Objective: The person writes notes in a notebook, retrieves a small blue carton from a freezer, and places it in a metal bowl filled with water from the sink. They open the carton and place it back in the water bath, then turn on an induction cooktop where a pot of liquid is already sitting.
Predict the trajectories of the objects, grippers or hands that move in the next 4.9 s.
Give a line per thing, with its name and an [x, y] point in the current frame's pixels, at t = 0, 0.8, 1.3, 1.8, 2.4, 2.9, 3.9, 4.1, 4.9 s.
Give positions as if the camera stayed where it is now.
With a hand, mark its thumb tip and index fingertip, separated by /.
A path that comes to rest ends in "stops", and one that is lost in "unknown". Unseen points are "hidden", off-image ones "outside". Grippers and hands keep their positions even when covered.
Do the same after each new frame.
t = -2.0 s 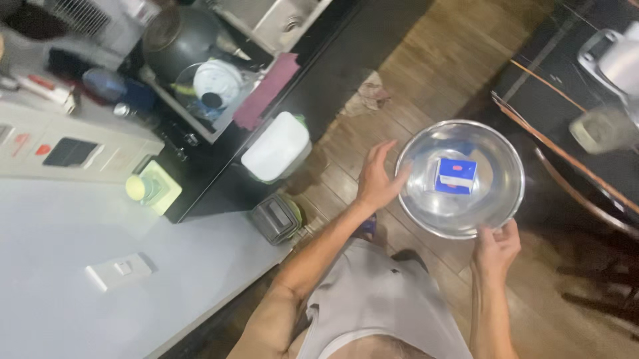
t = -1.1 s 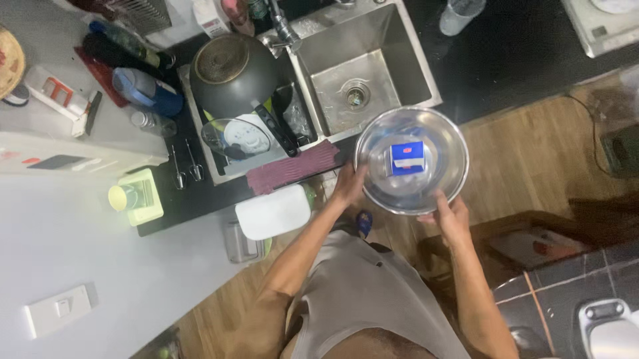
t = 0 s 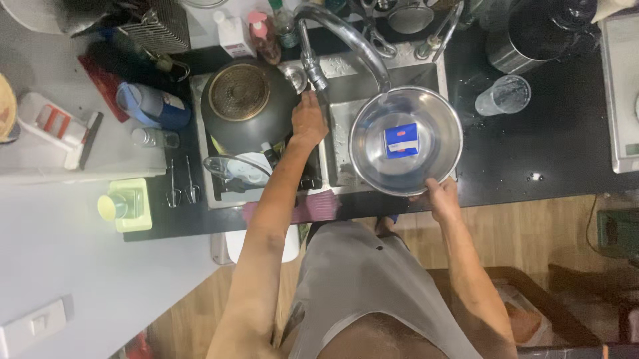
left hand: [324, 119]/[309, 90] [328, 125]/[307, 92] stops
right hand: [426, 180]/[418, 177] [433, 174]/[426, 171] [433, 170]/[427, 168] [433, 169]/[428, 166] [432, 170]/[427, 167] [430, 170]/[425, 167] [427, 166]/[424, 164] [428, 166]/[425, 162] [428, 166]/[424, 157]

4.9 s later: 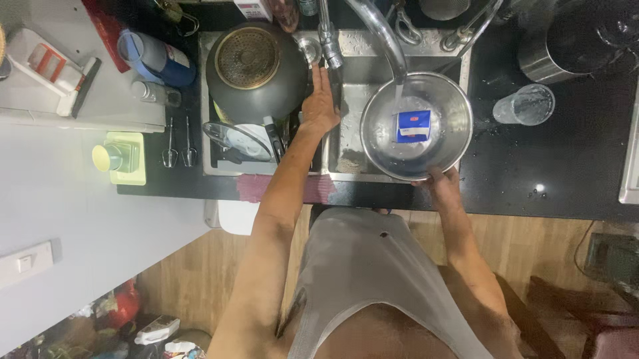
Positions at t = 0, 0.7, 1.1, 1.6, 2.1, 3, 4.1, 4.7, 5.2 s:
left hand: [335, 113]/[318, 67] [335, 113]/[318, 67] [334, 112]/[317, 68] [334, 113]/[318, 67] [335, 114]/[318, 68] [346, 97]/[319, 68] [341, 79]/[325, 72] [340, 77]/[324, 71] [338, 71]/[324, 65]

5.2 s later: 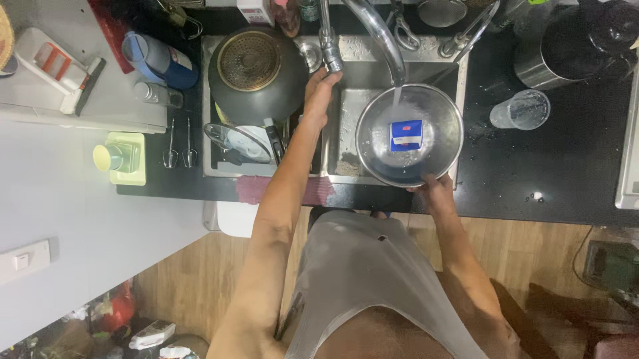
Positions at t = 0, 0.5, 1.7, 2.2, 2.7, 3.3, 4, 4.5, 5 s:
stainless steel bowl: [409, 136] [411, 138] [455, 174] [437, 177] [364, 184] [339, 185] [344, 188] [344, 190] [365, 188]
small blue carton: [405, 136] [408, 138] [450, 174] [432, 179] [361, 188] [336, 188] [341, 191] [340, 193] [364, 192]
left hand: [337, 74]/[324, 69] [344, 82]/[325, 66] [419, 168]/[416, 163] [397, 182]/[395, 180] [325, 200]/[329, 198] [303, 199]/[307, 196] [311, 203]/[313, 209] [310, 203]/[312, 204] [331, 206]/[331, 198]
right hand: [424, 173]/[424, 164] [426, 175]/[426, 166] [480, 208]/[477, 196] [470, 203]/[466, 197] [405, 197]/[400, 190] [375, 195]/[373, 193] [379, 204]/[376, 201] [379, 205]/[379, 203] [407, 199]/[402, 192]

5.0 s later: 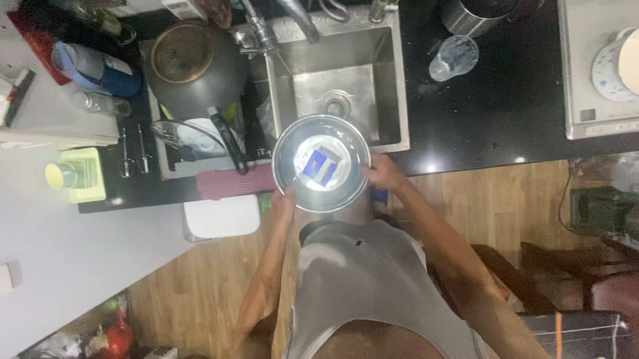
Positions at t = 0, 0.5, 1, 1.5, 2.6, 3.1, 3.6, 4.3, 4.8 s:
stainless steel bowl: [321, 164] [378, 154] [406, 152] [436, 142] [451, 130] [457, 126] stops
small blue carton: [321, 168] [378, 158] [407, 157] [436, 145] [452, 132] [458, 129] stops
clear plastic cup: [454, 58] [454, 58] [457, 59] [489, 59] [506, 64] [509, 58] stops
left hand: [291, 187]/[292, 181] [343, 177]/[340, 175] [372, 173]/[371, 170] [396, 158]/[396, 154] [410, 138]/[407, 139] [419, 130]/[414, 129] [407, 139]/[400, 138] [397, 172]/[397, 169] [454, 165]/[452, 149]
right hand: [361, 166]/[357, 161] [470, 74]/[464, 83] [472, 62]/[468, 67] [507, 60]/[502, 67] [520, 66]/[516, 76] [530, 58]/[516, 72] [541, 123]/[534, 124] [519, 176]/[512, 175] [486, 147]/[493, 133]

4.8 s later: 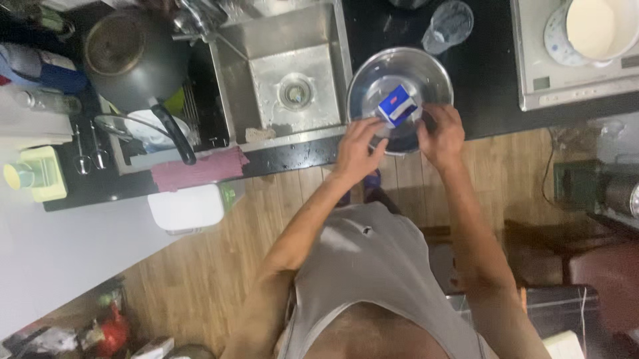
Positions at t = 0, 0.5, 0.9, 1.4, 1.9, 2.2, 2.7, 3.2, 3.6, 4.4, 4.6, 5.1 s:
left hand: [383, 143]/[380, 126] [394, 122]/[394, 107] [393, 115]/[395, 101] [404, 115]/[396, 100] [404, 116]/[395, 96] [411, 124]/[397, 96] [411, 126]/[403, 104] stops
right hand: [420, 122]/[426, 107] [409, 105]/[409, 93] [413, 109]/[405, 89] [411, 106]/[406, 103] [407, 103]/[405, 103] [407, 100]/[407, 98] [414, 102]/[409, 102] [422, 105]/[425, 99] [409, 102]/[411, 101] [415, 101]/[413, 100] [412, 102]/[413, 100] [418, 101]/[417, 95]

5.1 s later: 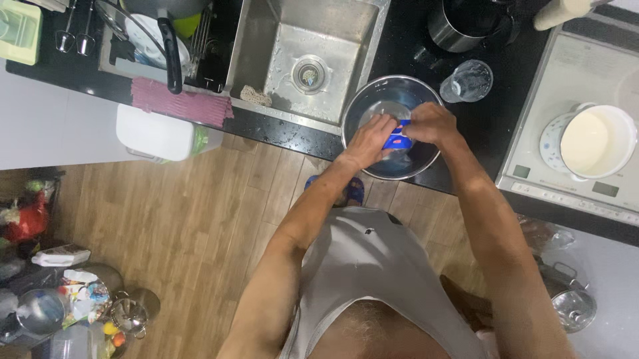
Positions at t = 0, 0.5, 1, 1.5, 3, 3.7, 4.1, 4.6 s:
right hand: [410, 133]/[412, 128] [408, 136]/[415, 133] [407, 132]/[407, 131] [408, 130]/[415, 128] [416, 132]/[422, 131] [398, 149]/[405, 111] [397, 150]/[403, 114] [394, 144]/[404, 112]

